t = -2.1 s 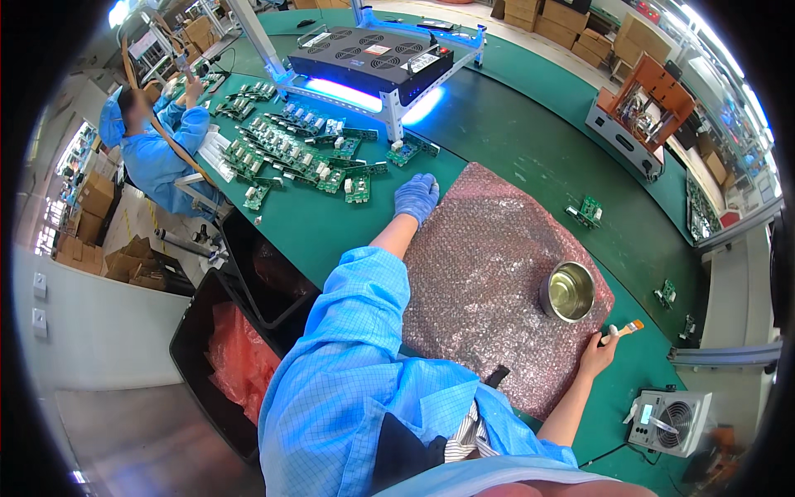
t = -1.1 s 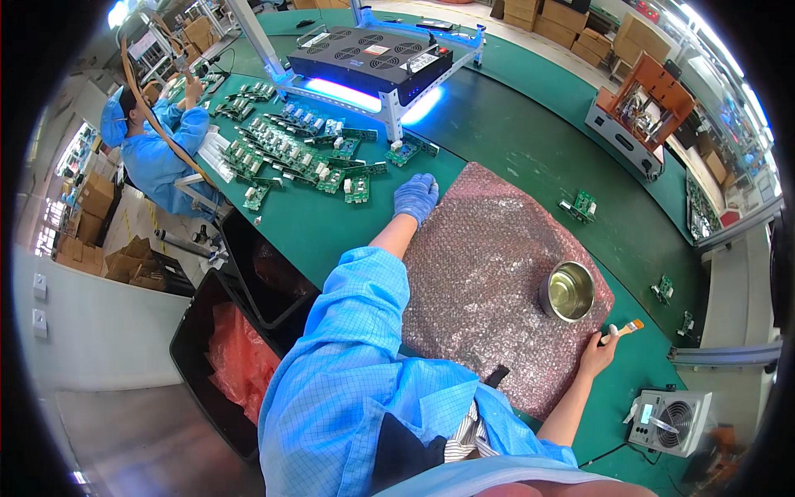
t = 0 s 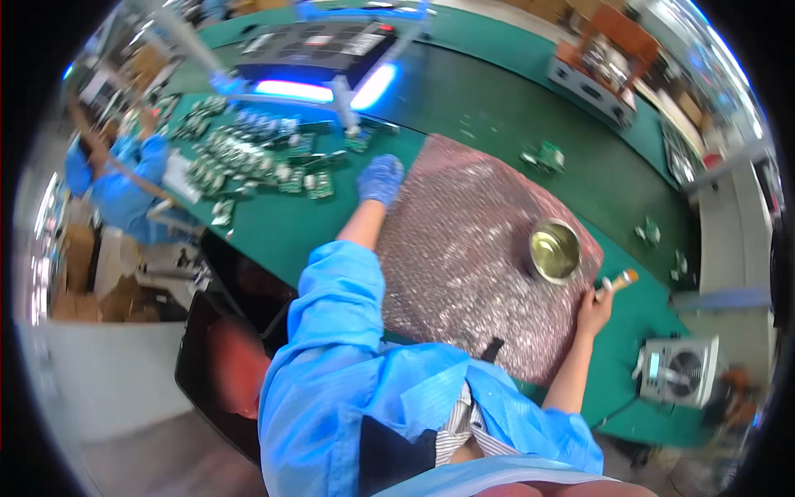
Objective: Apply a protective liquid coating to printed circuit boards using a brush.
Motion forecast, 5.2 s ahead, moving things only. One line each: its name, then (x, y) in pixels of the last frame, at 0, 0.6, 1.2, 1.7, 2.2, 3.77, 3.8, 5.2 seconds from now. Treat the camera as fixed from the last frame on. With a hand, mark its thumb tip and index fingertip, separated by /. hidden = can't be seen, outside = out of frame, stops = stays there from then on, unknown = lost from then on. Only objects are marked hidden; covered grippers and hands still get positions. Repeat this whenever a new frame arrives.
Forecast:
wooden-handled brush with orange bristles: (616, 283) (611, 278) (612, 277) (612, 275) (611, 276) (570, 264) (570, 265) (554, 262)
green circuit board with upright strip: (547, 158) (547, 158) (547, 158) (547, 158) (547, 158) (462, 225) (464, 225) (527, 271)
left hand: (397, 163)/(392, 164) (387, 163)/(383, 161) (382, 156)/(375, 154) (394, 125)/(388, 122) (524, 152)/(514, 137) (418, 203)/(425, 206) (420, 203)/(428, 207) (513, 229)/(519, 229)
right hand: (592, 289)/(604, 280) (588, 287)/(599, 281) (585, 285)/(597, 279) (584, 285)/(596, 278) (584, 287)/(595, 281) (587, 269)/(582, 265) (587, 268)/(581, 264) (572, 273)/(567, 260)

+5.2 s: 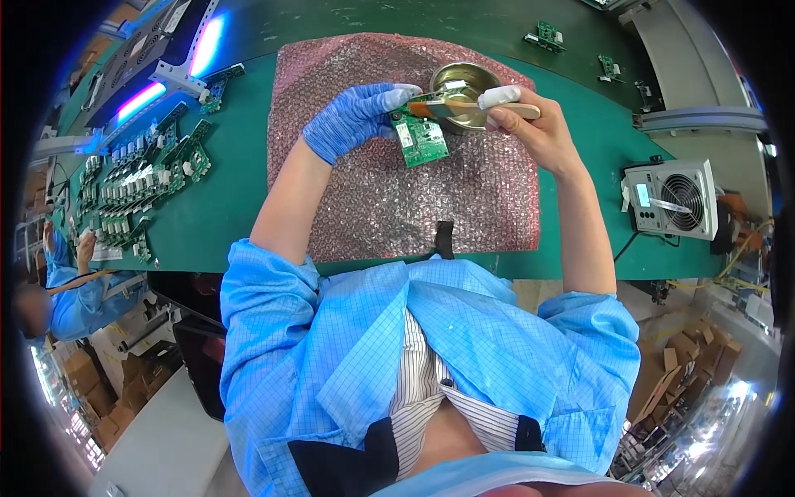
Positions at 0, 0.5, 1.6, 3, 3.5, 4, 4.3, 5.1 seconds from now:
wooden-handled brush with orange bristles: (467, 109) (467, 144) (471, 120) (521, 102) (559, 125) stops
green circuit board with upright strip: (420, 132) (409, 119) (405, 112) (317, 28) (229, 35) stops
green circuit board with upright strip: (545, 37) (545, 37) (545, 37) (545, 37) (545, 37) (520, 36) (515, 33) (418, 27)
left hand: (402, 93)/(416, 92) (393, 94)/(400, 87) (391, 90)/(396, 80) (294, 30)/(292, 34) (388, 2)/(393, 2) (520, 46)/(510, 47) (505, 34)/(495, 37) (390, 9)/(383, 9)
right hand: (495, 114)/(485, 101) (483, 137)/(481, 134) (490, 116)/(485, 113) (539, 119)/(536, 113) (549, 136)/(552, 134) stops

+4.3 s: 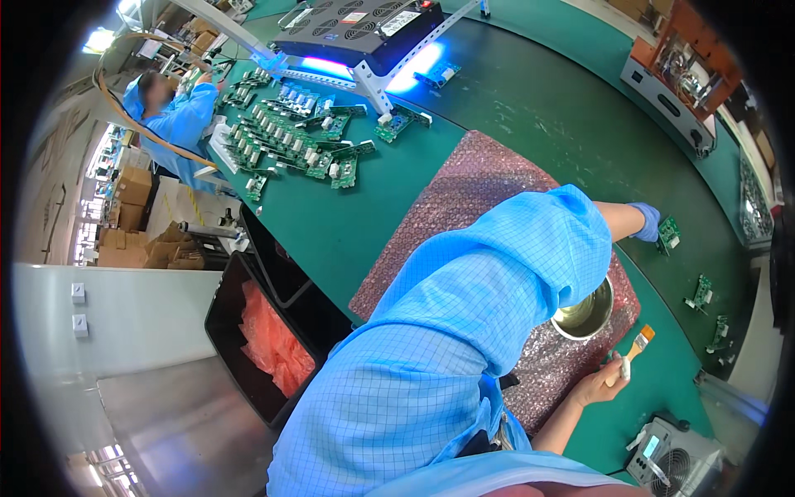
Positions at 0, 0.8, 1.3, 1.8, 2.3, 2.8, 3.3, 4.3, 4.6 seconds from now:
wooden-handled brush with orange bristles: (631, 353) (633, 353) (636, 350) (627, 318) (596, 312) (597, 307) (617, 323) (628, 341) (592, 326)
green circuit board with upright strip: (667, 234) (595, 178) (490, 146) (451, 204) (450, 215) (460, 228) (474, 244) (501, 249) (515, 280)
left hand: (657, 242)/(648, 238) (585, 155)/(580, 150) (473, 129)/(479, 131) (427, 193)/(425, 188) (419, 200)/(432, 201) (433, 210)/(444, 211) (454, 220)/(462, 220) (486, 217)/(492, 217) (519, 240)/(528, 240)
right hand: (620, 364)/(623, 361) (621, 361)/(626, 357) (632, 355)/(635, 352) (638, 341)/(638, 327) (618, 320)/(613, 315) (618, 312)/(612, 308) (637, 328)/(631, 326) (644, 348)/(641, 343) (605, 344)/(610, 331)

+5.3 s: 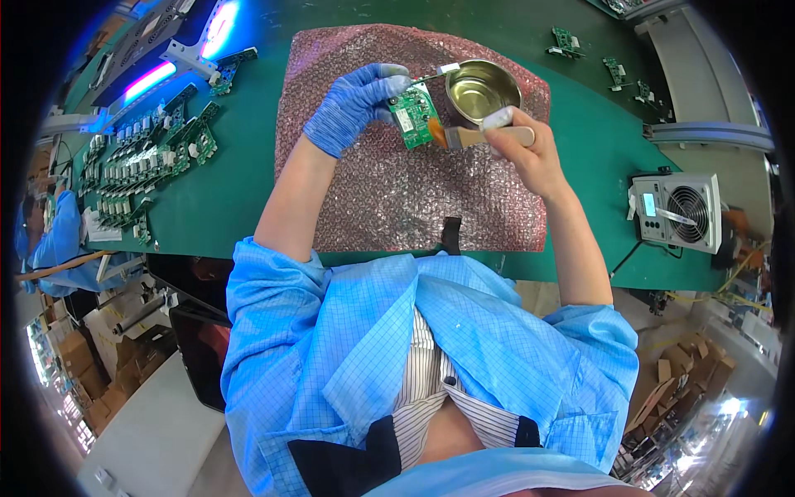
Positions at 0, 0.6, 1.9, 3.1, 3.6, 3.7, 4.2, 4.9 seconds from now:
wooden-handled brush with orange bristles: (476, 137) (471, 139) (459, 121) (460, 108) (531, 49) (528, 32) (521, 19) (422, 14)
green circuit board with upright strip: (415, 113) (413, 109) (396, 62) (405, 57) (284, 10) (257, 9) stops
green circuit board with upright strip: (565, 43) (565, 43) (565, 43) (565, 43) (565, 43) (565, 43) outside (92, 175)
left hand: (403, 81)/(407, 76) (397, 82)/(397, 74) (375, 64)/(371, 51) (380, 54)/(372, 48) (274, 15)/(270, 22) (273, 17)/(270, 23) (355, 22)/(346, 18) (401, 73)/(388, 42)
right hand: (494, 130)/(491, 127) (485, 135)/(482, 127) (479, 123)/(479, 119) (475, 110)/(473, 107) (528, 59)/(531, 54) (525, 49)/(529, 41) (527, 36)/(521, 22) (420, 45)/(429, 22)

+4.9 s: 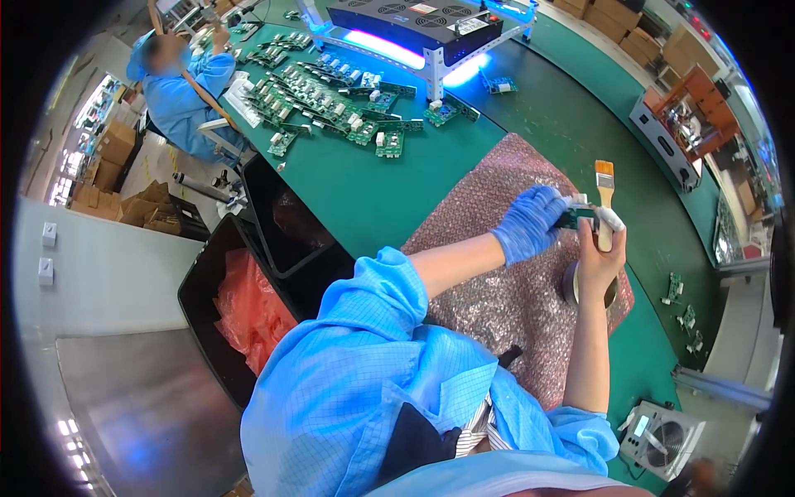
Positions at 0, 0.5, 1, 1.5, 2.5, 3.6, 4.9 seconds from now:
wooden-handled brush with orange bristles: (605, 203) (609, 296) (599, 302) (633, 328) (574, 314) (579, 306) (661, 264)
green circuit board with upright strip: (578, 216) (525, 214) (530, 231) (544, 244) (548, 268) (555, 256) (513, 106)
left hand: (560, 226)/(571, 201) (509, 204)/(509, 187) (514, 207)/(517, 206) (534, 216)/(538, 213) (554, 244)/(557, 238) (554, 237)/(556, 227) (511, 113)/(500, 109)
right hand: (589, 222)/(604, 211) (616, 305)/(617, 301) (612, 307)/(609, 307) (645, 337)/(642, 332) (587, 319)/(583, 312) (593, 315)/(590, 307) (645, 274)/(655, 265)

